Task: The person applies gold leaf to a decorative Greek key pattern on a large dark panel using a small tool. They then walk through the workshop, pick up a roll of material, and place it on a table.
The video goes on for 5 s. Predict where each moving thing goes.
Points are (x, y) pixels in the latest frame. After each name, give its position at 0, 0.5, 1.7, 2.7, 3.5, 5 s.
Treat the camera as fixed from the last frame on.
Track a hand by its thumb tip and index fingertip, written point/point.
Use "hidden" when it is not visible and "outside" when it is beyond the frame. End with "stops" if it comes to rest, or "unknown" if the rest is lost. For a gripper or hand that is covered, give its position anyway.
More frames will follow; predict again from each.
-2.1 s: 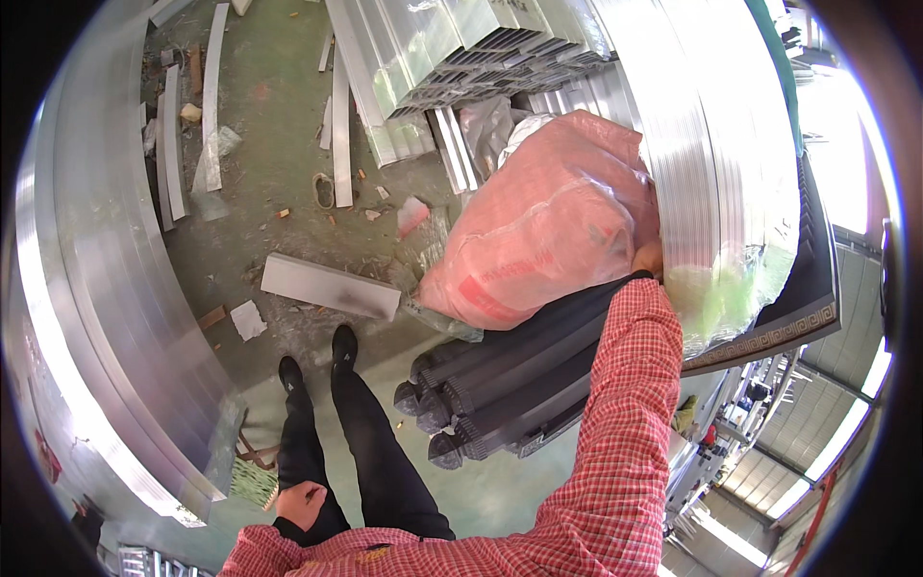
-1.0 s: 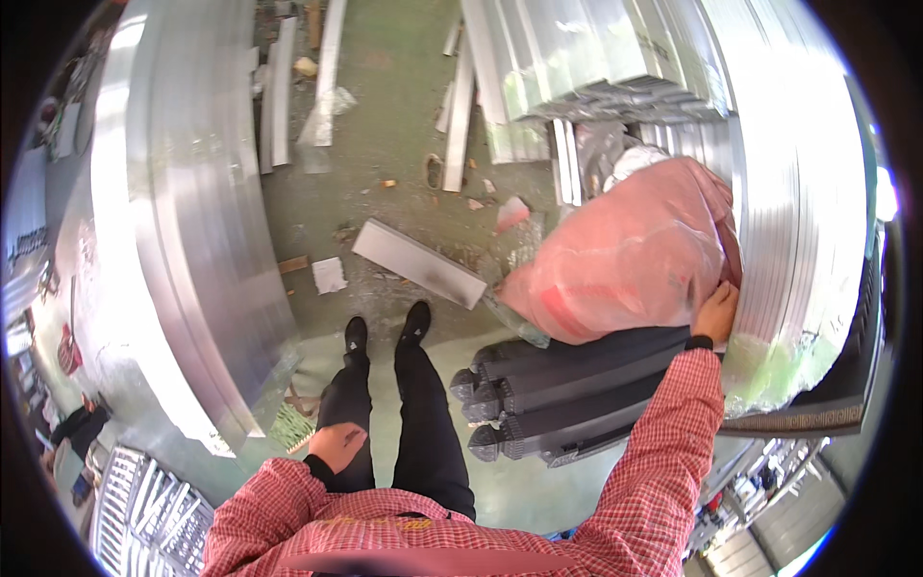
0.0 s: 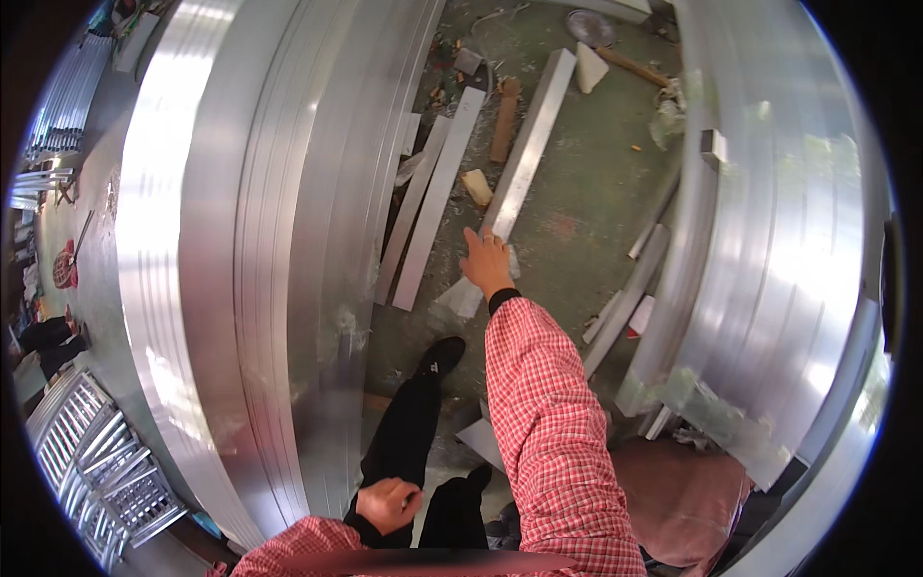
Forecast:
cream-colored tape roll: (477, 186) (476, 184) (613, 449) hidden outside outside
left hand: (419, 492)/(413, 492) (410, 493)/(406, 488) (428, 492)/(424, 492) outside outside outside
right hand: (470, 258)/(470, 233) (475, 216)/(475, 207) (596, 440)/(584, 428) outside outside outside

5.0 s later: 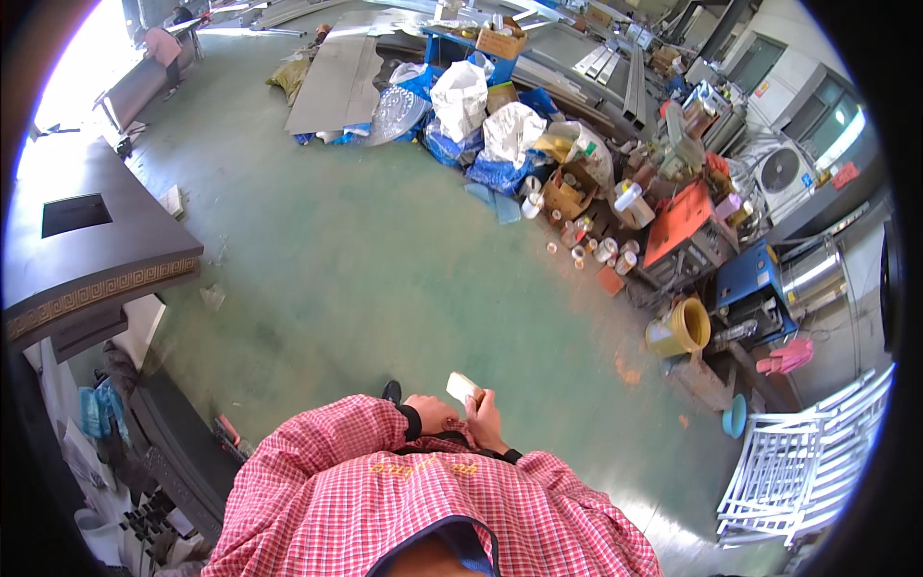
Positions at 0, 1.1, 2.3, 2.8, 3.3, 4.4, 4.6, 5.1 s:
cream-colored tape roll: (463, 388) (458, 93) (476, 37) (474, 38) (474, 38) (474, 38) (474, 38) hidden
left hand: (455, 432)/(454, 425) (364, 167)/(363, 169) (398, 71)/(392, 76) (405, 60)/(402, 64) (369, 70)/(369, 74) (258, 84)/(255, 89) (248, 81)/(246, 85) (236, 69)/(235, 72)
right hand: (466, 400)/(479, 395) (461, 126)/(461, 128) (477, 57)/(474, 58) (474, 66)/(472, 67) (397, 87)/(397, 87) (298, 101)/(298, 101) (271, 91)/(271, 93) (267, 79)/(267, 81)

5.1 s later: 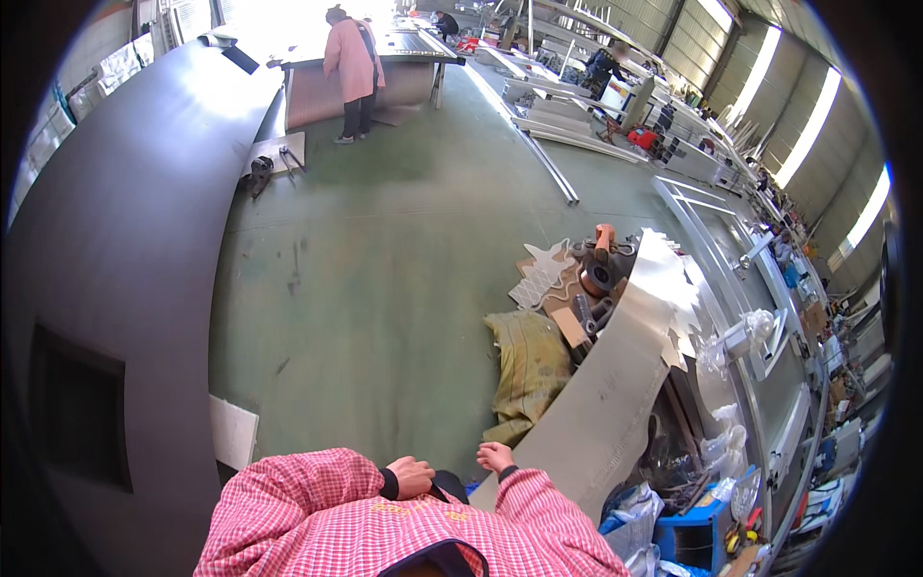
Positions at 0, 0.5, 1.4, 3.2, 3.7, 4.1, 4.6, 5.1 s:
left hand: (421, 487)/(417, 487) (442, 334)/(438, 334) (497, 152)/(494, 156) (494, 84)/(493, 87) (498, 74)/(495, 76) (489, 71)/(487, 71) stops
right hand: (481, 449)/(479, 446) (515, 407)/(515, 413) (530, 255)/(528, 259) unknown

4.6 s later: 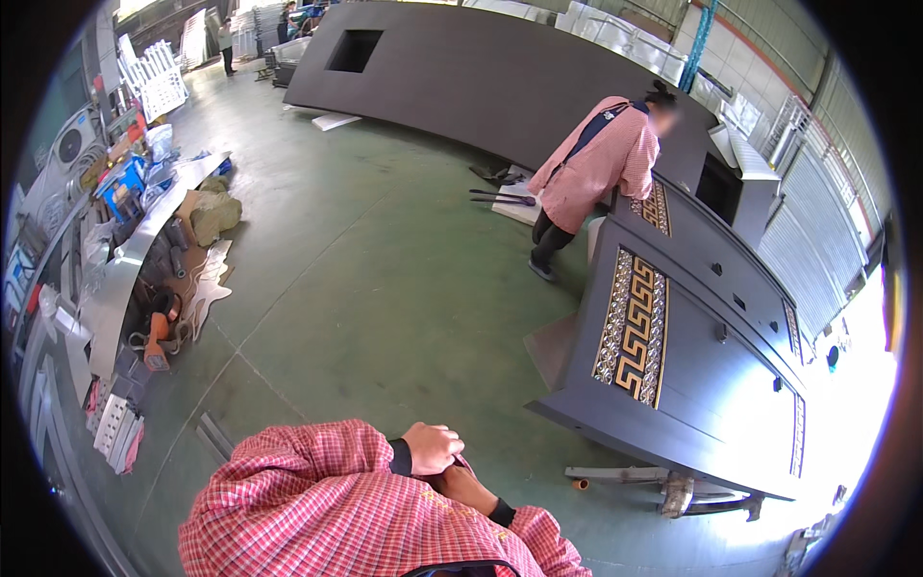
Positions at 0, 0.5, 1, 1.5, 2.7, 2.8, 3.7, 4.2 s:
left hand: (450, 456)/(451, 452) (442, 425)/(446, 419) (426, 406)/(431, 400) (442, 429)/(443, 426) (617, 548)/(620, 546) (625, 551)/(627, 548) outside outside
right hand: (430, 479)/(421, 469) (423, 449)/(413, 442) (421, 440)/(419, 433) (415, 450)/(411, 446) (593, 540)/(595, 533) (596, 543)/(599, 532) outside outside

